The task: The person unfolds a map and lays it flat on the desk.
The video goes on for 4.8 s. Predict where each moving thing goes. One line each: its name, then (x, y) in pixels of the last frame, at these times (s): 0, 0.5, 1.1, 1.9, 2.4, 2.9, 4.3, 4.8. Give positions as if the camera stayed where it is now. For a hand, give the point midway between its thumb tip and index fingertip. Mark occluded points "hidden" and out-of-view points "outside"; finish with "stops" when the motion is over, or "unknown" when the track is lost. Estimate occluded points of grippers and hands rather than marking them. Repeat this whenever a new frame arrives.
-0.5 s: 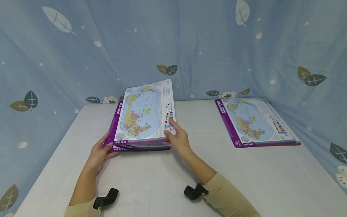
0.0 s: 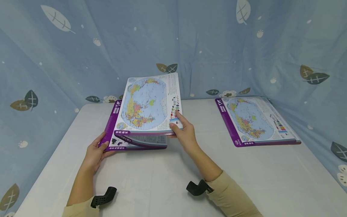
purple-edged folding world map: (144, 113) (146, 112) (147, 111) (152, 111) (152, 112) (161, 111) (173, 114) (171, 116)
left hand: (103, 136) (98, 137) (95, 137) (89, 136) (84, 137) (85, 138) (88, 139) (84, 140)
right hand: (171, 117) (179, 112) (189, 107) (207, 103) (209, 103) (222, 103) (241, 117) (239, 120)

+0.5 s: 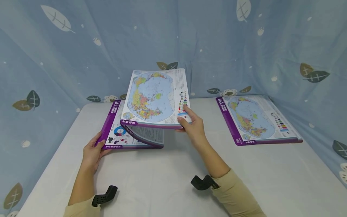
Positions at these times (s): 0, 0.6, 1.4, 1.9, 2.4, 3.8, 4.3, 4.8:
purple-edged folding world map: (146, 111) (148, 110) (153, 111) (153, 111) (160, 111) (171, 115) (169, 117) (169, 118)
left hand: (99, 136) (97, 136) (90, 135) (86, 137) (86, 137) (90, 139) (86, 139) (91, 140)
right hand: (180, 112) (189, 106) (208, 102) (210, 102) (223, 102) (242, 116) (240, 119) (239, 119)

